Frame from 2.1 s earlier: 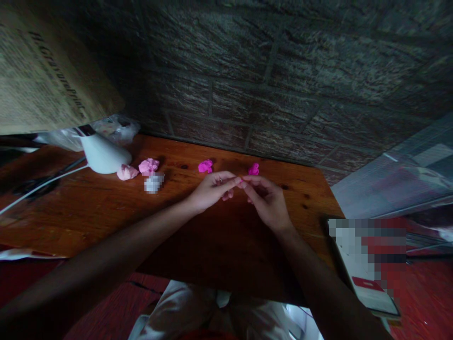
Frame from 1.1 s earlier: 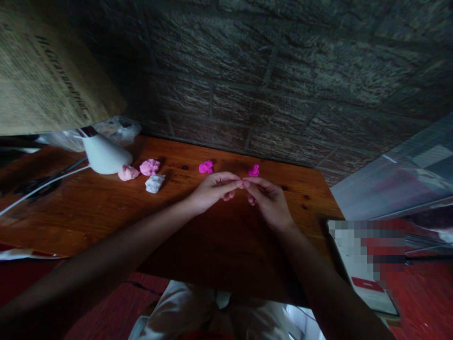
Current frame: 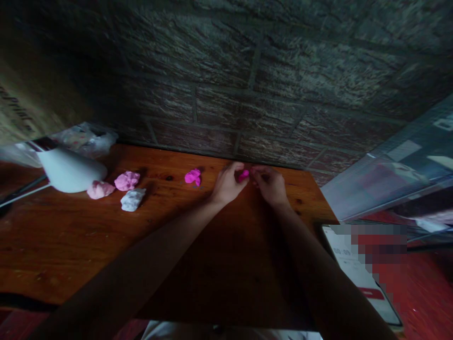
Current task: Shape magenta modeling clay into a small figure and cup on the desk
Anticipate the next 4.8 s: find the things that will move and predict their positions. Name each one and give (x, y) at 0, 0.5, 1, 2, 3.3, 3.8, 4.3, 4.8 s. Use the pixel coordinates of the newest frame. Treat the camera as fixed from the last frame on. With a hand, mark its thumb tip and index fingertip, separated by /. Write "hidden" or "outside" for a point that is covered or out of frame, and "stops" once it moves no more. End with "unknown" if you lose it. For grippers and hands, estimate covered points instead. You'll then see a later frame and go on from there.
small magenta clay piece: hidden hidden hidden hidden (218, 196) (222, 195) (227, 193) (226, 193)
left hand: (247, 178)/(246, 169) (247, 176)/(248, 171) (246, 176)/(248, 171) (246, 175)/(247, 171) (214, 197)/(216, 201) (215, 195)/(218, 200) (225, 196)/(227, 195) (225, 195)/(228, 196)
right hand: (252, 170)/(250, 171) (251, 171)/(248, 171) (251, 172)/(248, 171) (250, 178)/(249, 173) (230, 195)/(227, 191) (223, 204)/(218, 198) (227, 198)/(222, 198) (226, 196)/(222, 197)

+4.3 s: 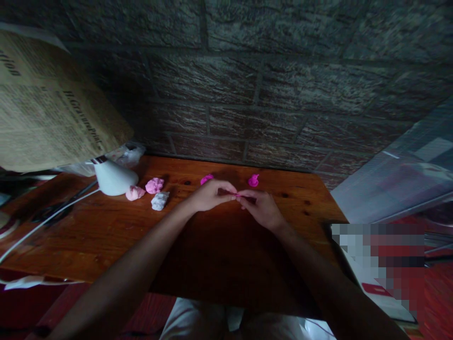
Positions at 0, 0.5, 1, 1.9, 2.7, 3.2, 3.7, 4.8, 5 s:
left hand: (236, 197)/(238, 196) (236, 196)/(239, 197) (235, 195)/(240, 196) (237, 194)/(242, 195) (235, 190)/(238, 192) (207, 175)/(210, 178) unknown
right hand: (238, 199)/(233, 199) (238, 197)/(234, 198) (239, 196)/(235, 197) (239, 195)/(237, 195) (242, 190)/(244, 192) (252, 184)/(250, 179) (272, 173)/(271, 169) (236, 195)/(232, 192) (239, 191)/(237, 190)

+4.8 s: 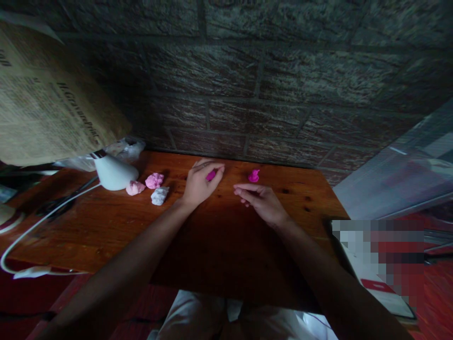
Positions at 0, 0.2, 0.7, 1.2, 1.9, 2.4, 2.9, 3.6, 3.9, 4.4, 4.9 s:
left hand: (223, 169)/(226, 168) (227, 171)/(230, 170) (232, 178)/(236, 175) (232, 177)/(236, 175) (233, 178)/(237, 177) (225, 169)/(227, 166) (204, 152)/(206, 151) (227, 169)/(229, 169) (229, 171)/(231, 170) (245, 189)/(247, 180) (244, 186)/(244, 184)
right hand: (235, 191)/(232, 187) (239, 186)/(237, 185) (241, 183)/(242, 188) (242, 184)/(243, 185) (245, 184)/(242, 179) (243, 184)/(243, 184) (243, 186)/(242, 184) (238, 191)/(237, 185) (237, 191)/(239, 187) (246, 180)/(242, 181) (246, 182)/(242, 185)

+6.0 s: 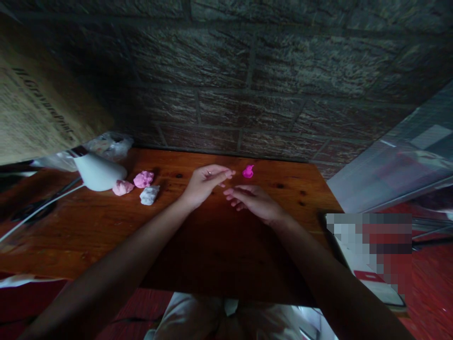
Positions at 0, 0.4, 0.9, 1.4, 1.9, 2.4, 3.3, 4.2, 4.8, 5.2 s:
left hand: (232, 175)/(231, 173) (226, 165)/(227, 163) (229, 167)/(227, 163) (228, 167)/(226, 165) (240, 166)/(237, 164) (251, 165)/(246, 160) (251, 166)/(247, 160) (240, 154)/(237, 151) (197, 159)/(195, 163) (196, 169)/(198, 168)
right hand: (226, 191)/(223, 195) (228, 190)/(228, 195) (261, 170)/(258, 172) (257, 170)/(255, 172) (256, 174)/(255, 173) (254, 174)/(254, 170) (252, 173)/(249, 170) (250, 174)/(249, 171) (254, 169)/(253, 169) (207, 170)/(201, 170)

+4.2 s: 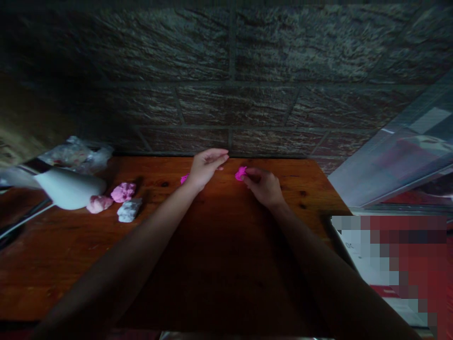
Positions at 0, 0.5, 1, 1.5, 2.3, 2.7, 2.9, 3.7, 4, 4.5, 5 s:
tiny magenta clay bit: hidden hidden hidden hidden (185, 177) (180, 174) (179, 173) (175, 169) (175, 169) (175, 169) hidden
left hand: (228, 157)/(225, 152) (179, 166)/(179, 170) (180, 177)/(183, 176) (181, 179)/(184, 180) (187, 179)/(191, 179) (183, 174)/(187, 174) (182, 176)/(187, 177) (207, 184)/(211, 178) (212, 190)/(214, 184) (198, 181)/(205, 176) (188, 165)/(191, 169)
right hand: (242, 177)/(241, 173) (245, 172)/(245, 172) (193, 177)/(187, 177) (189, 178)/(185, 182) (195, 178)/(190, 178) (209, 169)/(204, 169) (204, 169)/(201, 171) (212, 184)/(208, 180) (214, 187)/(206, 186) (214, 188)/(209, 190) (216, 181)/(219, 190)

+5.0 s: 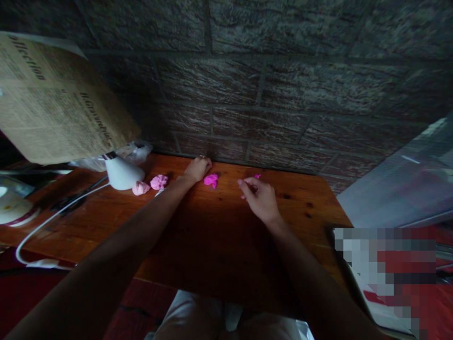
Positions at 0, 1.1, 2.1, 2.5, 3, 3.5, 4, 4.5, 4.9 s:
tiny magenta clay bit: hidden (215, 172) (225, 168) (232, 187) (242, 194) (243, 188) stops
left hand: (212, 167)/(213, 171) (216, 173)/(214, 172) (226, 169)/(227, 172) (238, 181)/(238, 182) (248, 194)/(248, 194) (242, 189)/(242, 189) (241, 190)/(240, 186) (242, 191)/(240, 187) (240, 186)/(240, 180)
right hand: (238, 181)/(238, 189) (225, 197)/(224, 194) (226, 196)/(229, 189) (230, 193)/(234, 190) (243, 194)/(241, 183) (246, 191)/(242, 189) stops

